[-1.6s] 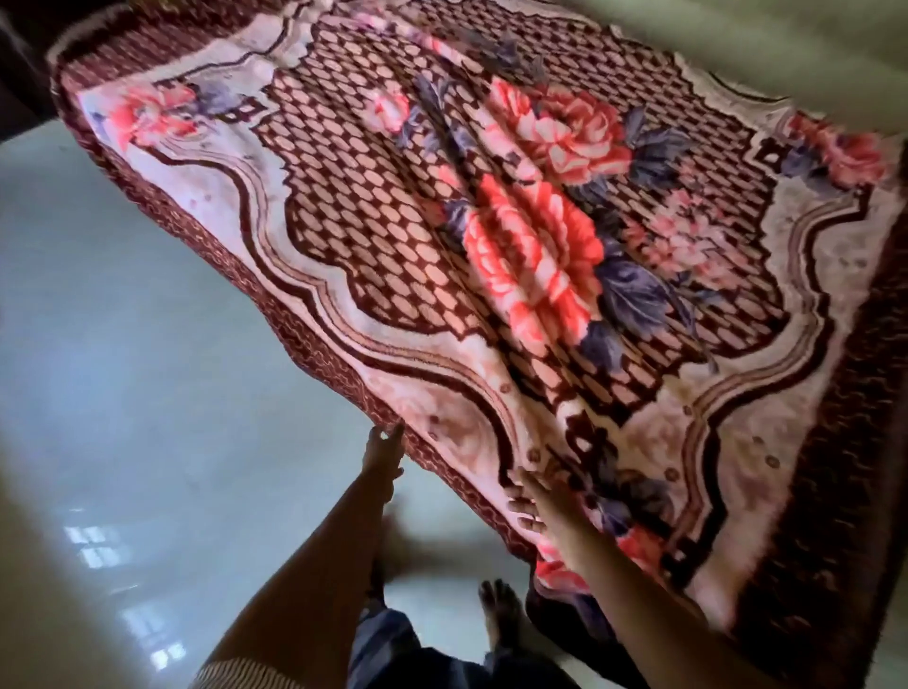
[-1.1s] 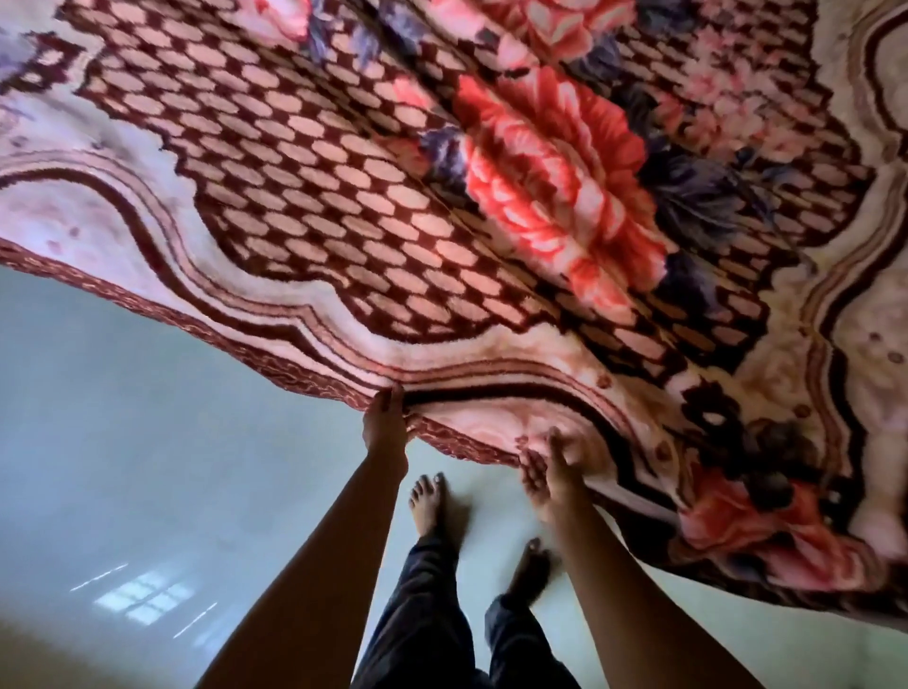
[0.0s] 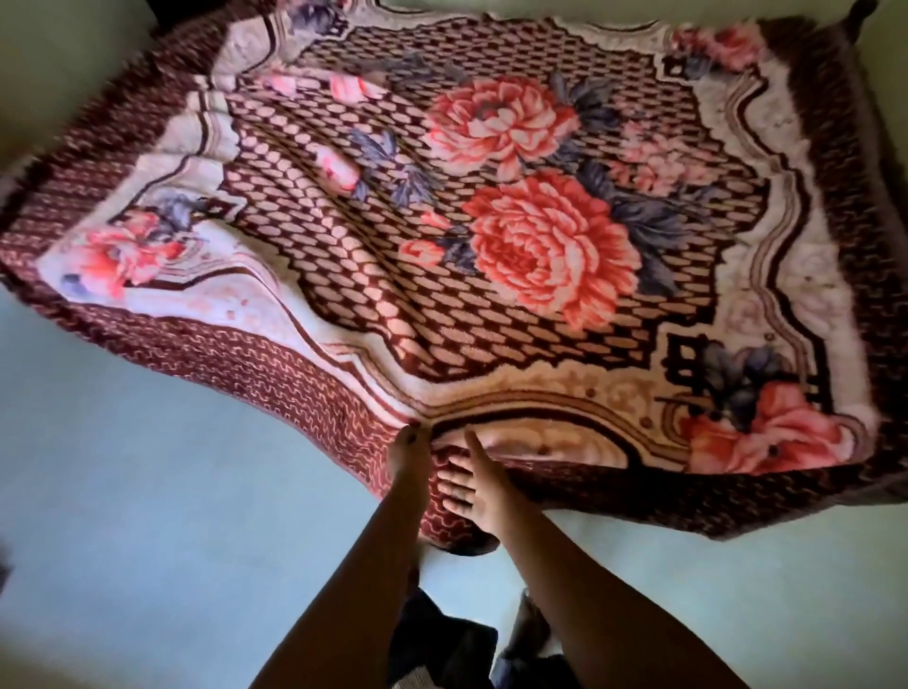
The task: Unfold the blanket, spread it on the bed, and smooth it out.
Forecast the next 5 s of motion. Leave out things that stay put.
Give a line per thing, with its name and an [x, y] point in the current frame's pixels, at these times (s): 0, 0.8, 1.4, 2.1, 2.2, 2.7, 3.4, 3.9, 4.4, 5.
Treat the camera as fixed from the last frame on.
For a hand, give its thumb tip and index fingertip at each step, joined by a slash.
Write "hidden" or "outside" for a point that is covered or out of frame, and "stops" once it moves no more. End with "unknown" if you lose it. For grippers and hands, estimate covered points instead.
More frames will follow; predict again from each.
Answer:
maroon floral blanket: [468, 234] [393, 220] [329, 199] [231, 178] [224, 178] [188, 189] [63, 142] [60, 181] [20, 191] [39, 191]
left hand: [423, 426]/[432, 429] [317, 339]/[311, 345] [205, 374]/[205, 373] [134, 285]/[127, 297] [127, 287]/[117, 298] [45, 322]/[37, 330] outside [27, 268]/[30, 269] outside outside
right hand: [465, 426]/[447, 455] [444, 417]/[448, 426] [262, 365]/[258, 369] [182, 289]/[172, 305] [181, 291]/[167, 306] [106, 331]/[100, 344] outside/[18, 259] [41, 251]/[23, 250] outside outside/[6, 237]

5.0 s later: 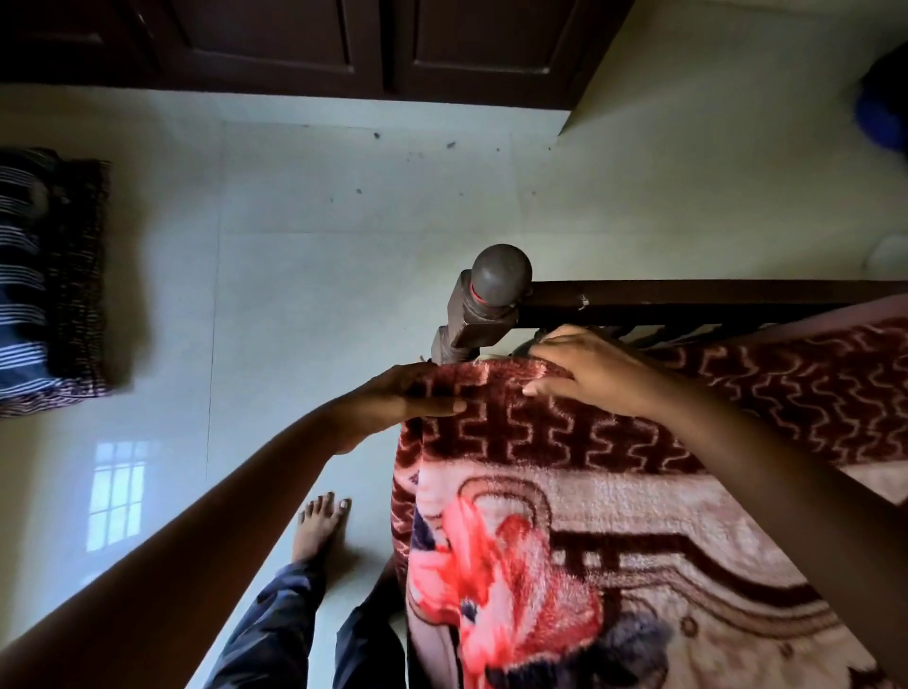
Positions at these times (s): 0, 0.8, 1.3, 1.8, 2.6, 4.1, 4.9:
maroon floral blanket: [681, 519] [855, 598] [749, 663] outside outside [568, 571] [531, 565]
left hand: [470, 408]/[471, 393] [599, 505]/[596, 462] [568, 504]/[596, 457] [550, 519]/[576, 474] [408, 431]/[428, 411] [377, 450]/[376, 432] [327, 463]/[337, 459]
right hand: [525, 387]/[531, 367] [547, 571]/[576, 530] [537, 576]/[574, 537] [540, 575]/[576, 540] [491, 550]/[515, 515] [383, 451]/[379, 435] [348, 482]/[373, 485]

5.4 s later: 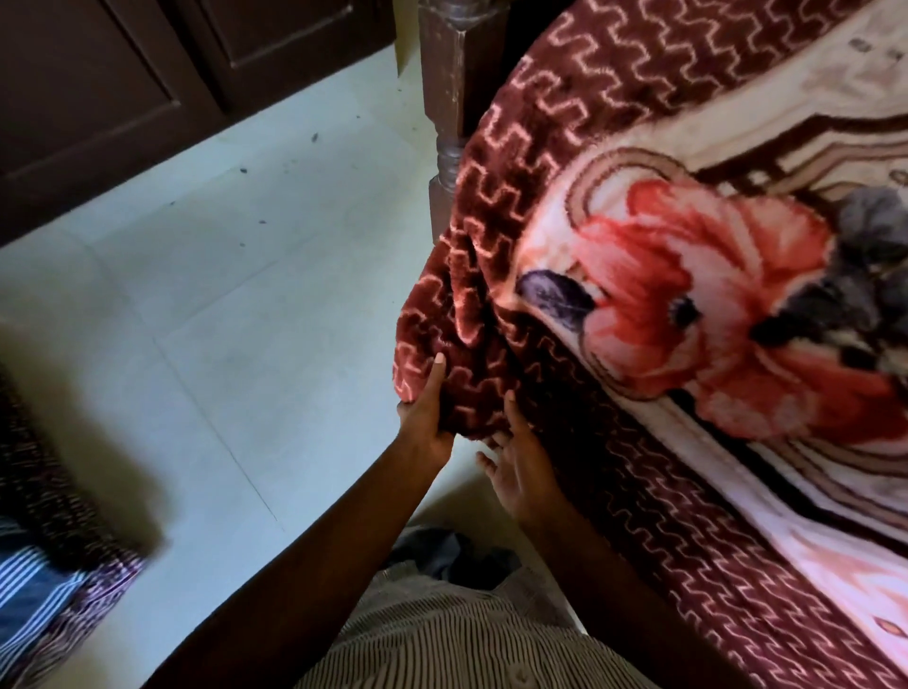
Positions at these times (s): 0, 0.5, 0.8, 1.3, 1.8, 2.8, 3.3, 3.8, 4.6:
maroon floral blanket: [709, 298] [670, 318] [734, 362] [867, 380] [781, 351] [843, 312] [868, 259] outside outside
left hand: [455, 349]/[441, 370] [441, 376]/[451, 384] [447, 399]/[452, 421] [505, 385]/[499, 338] [444, 367]/[443, 317] [460, 368]/[450, 311] [486, 324]/[466, 279] [497, 201]/[557, 192] [509, 228]/[599, 225]
right hand: [500, 401]/[494, 401] [474, 383]/[458, 401] [494, 373]/[505, 390] [474, 412]/[480, 404] [511, 407]/[502, 432] [637, 352]/[633, 328] [681, 306]/[666, 300] [766, 315]/[709, 263] [742, 317]/[675, 269]

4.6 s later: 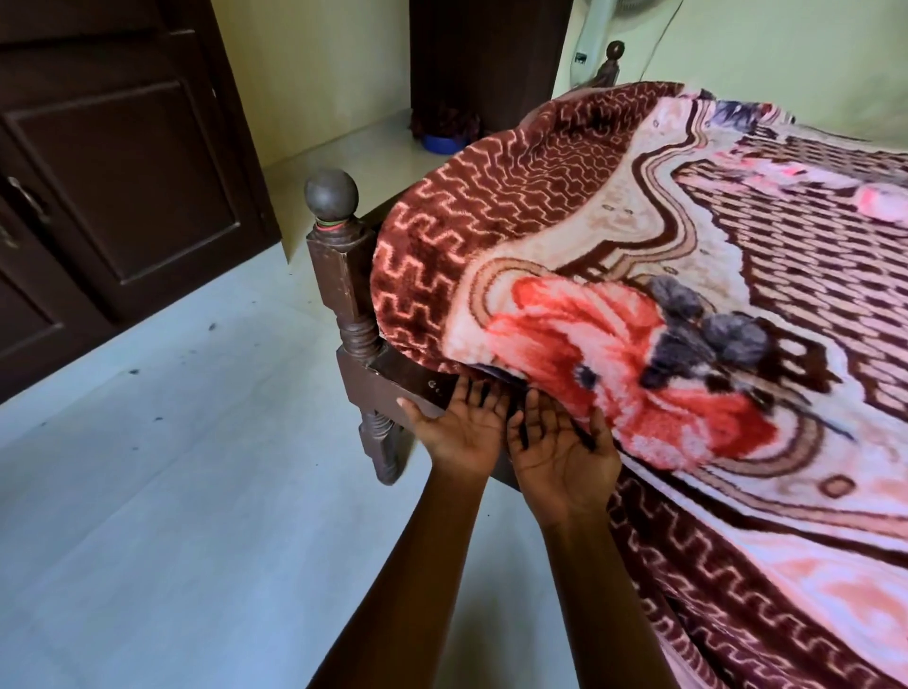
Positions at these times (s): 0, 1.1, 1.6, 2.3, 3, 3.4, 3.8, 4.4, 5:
maroon floral blanket: [695, 313] [724, 332] [786, 384] outside outside outside outside outside outside
left hand: [412, 378]/[482, 358] [429, 399]/[457, 390] [460, 460]/[485, 464] [598, 511]/[602, 504] [678, 558]/[663, 549] [691, 493]/[700, 514] [640, 429]/[690, 457] [623, 420]/[702, 451] [506, 389]/[579, 417]
right hand: [596, 408]/[545, 381] [561, 413]/[531, 397] [596, 566]/[573, 551] [709, 546]/[678, 559] [724, 599]/[703, 590] [726, 571]/[722, 581] [793, 596]/[746, 551] [823, 550]/[795, 503] [677, 508]/[649, 465]

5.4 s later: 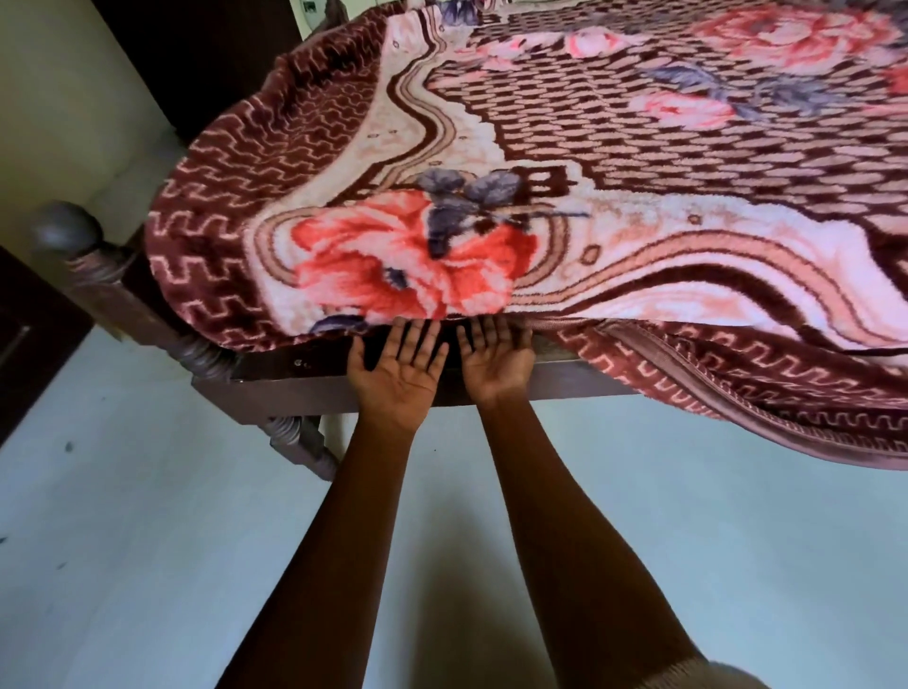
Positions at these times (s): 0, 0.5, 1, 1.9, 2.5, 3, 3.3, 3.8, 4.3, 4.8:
maroon floral blanket: [596, 178] [607, 162] [714, 163] [732, 172] [780, 165] [793, 176] [792, 181] [817, 161] [822, 144] [799, 137]
left hand: [369, 330]/[421, 315] [408, 330]/[456, 310] [545, 354]/[564, 347] [675, 373]/[672, 381] [757, 347]/[712, 356] [720, 376]/[716, 375] [720, 351]/[738, 372] [714, 314]/[728, 299] [702, 297]/[728, 285] [649, 308]/[634, 300]
right hand: [528, 326]/[497, 303] [574, 305]/[557, 280] [650, 389]/[636, 378] [774, 349]/[725, 374] [780, 413]/[782, 413] [772, 362]/[748, 384] [753, 375]/[746, 395] [786, 367]/[790, 375] [818, 302]/[818, 284] [824, 338]/[806, 325]

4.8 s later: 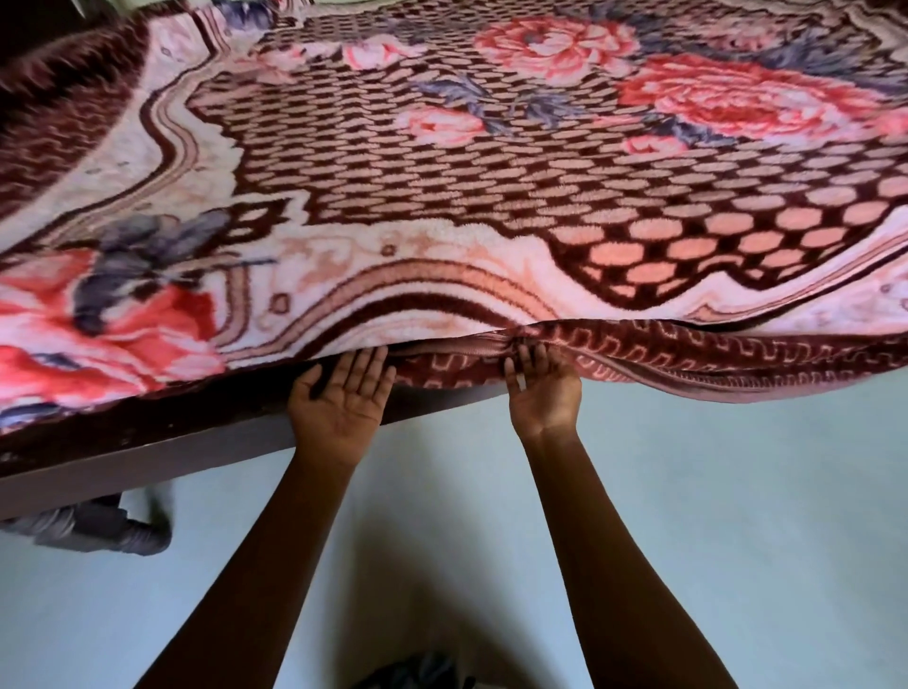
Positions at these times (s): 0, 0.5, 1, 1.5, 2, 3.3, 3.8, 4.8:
maroon floral blanket: [475, 170] [489, 163] [462, 166] [456, 167] [588, 168] [622, 145] [656, 149] [638, 151]
left hand: [338, 360]/[366, 339] [362, 334]/[399, 307] [296, 356]/[340, 339] [329, 354]/[344, 346] [528, 383]/[539, 375] [649, 318]/[664, 323] [635, 278]/[656, 280] [565, 294]/[588, 289]
right hand: [548, 349]/[534, 338] [572, 309]/[538, 293] [473, 363]/[441, 349] [436, 313]/[419, 304] [646, 387]/[632, 380] [667, 354]/[663, 372] [717, 342]/[712, 353] [713, 313]/[685, 296]

